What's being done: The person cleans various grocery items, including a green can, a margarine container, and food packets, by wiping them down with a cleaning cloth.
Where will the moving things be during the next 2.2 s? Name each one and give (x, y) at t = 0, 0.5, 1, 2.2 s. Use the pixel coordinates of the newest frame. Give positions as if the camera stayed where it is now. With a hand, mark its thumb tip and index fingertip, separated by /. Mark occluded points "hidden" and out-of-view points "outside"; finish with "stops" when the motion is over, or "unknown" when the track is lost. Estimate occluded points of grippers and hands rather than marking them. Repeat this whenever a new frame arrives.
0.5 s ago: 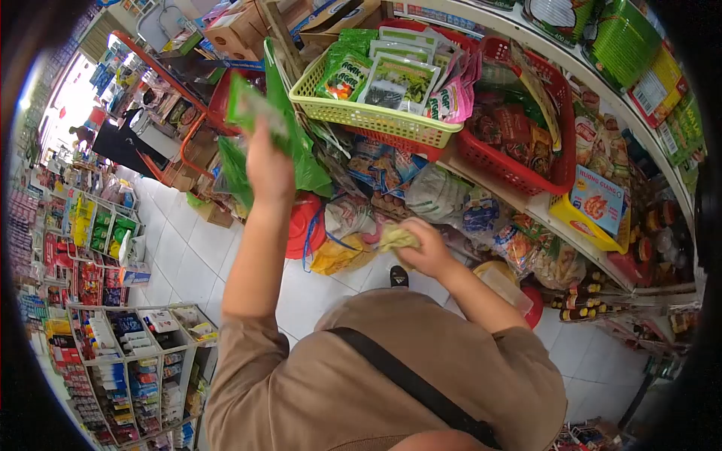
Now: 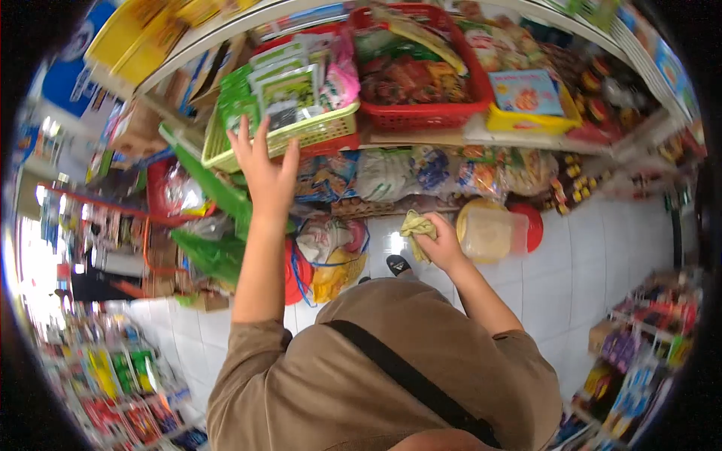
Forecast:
yellow-green cleaning cloth: (417, 230) (402, 287) (565, 322) (636, 311)
left hand: (297, 144)/(269, 119) (388, 267)/(393, 245) (522, 292)/(531, 273) (639, 239)/(640, 228)
right hand: (416, 236)/(419, 223) (401, 301)/(410, 278) (560, 332)/(573, 318) (633, 316)/(640, 312)

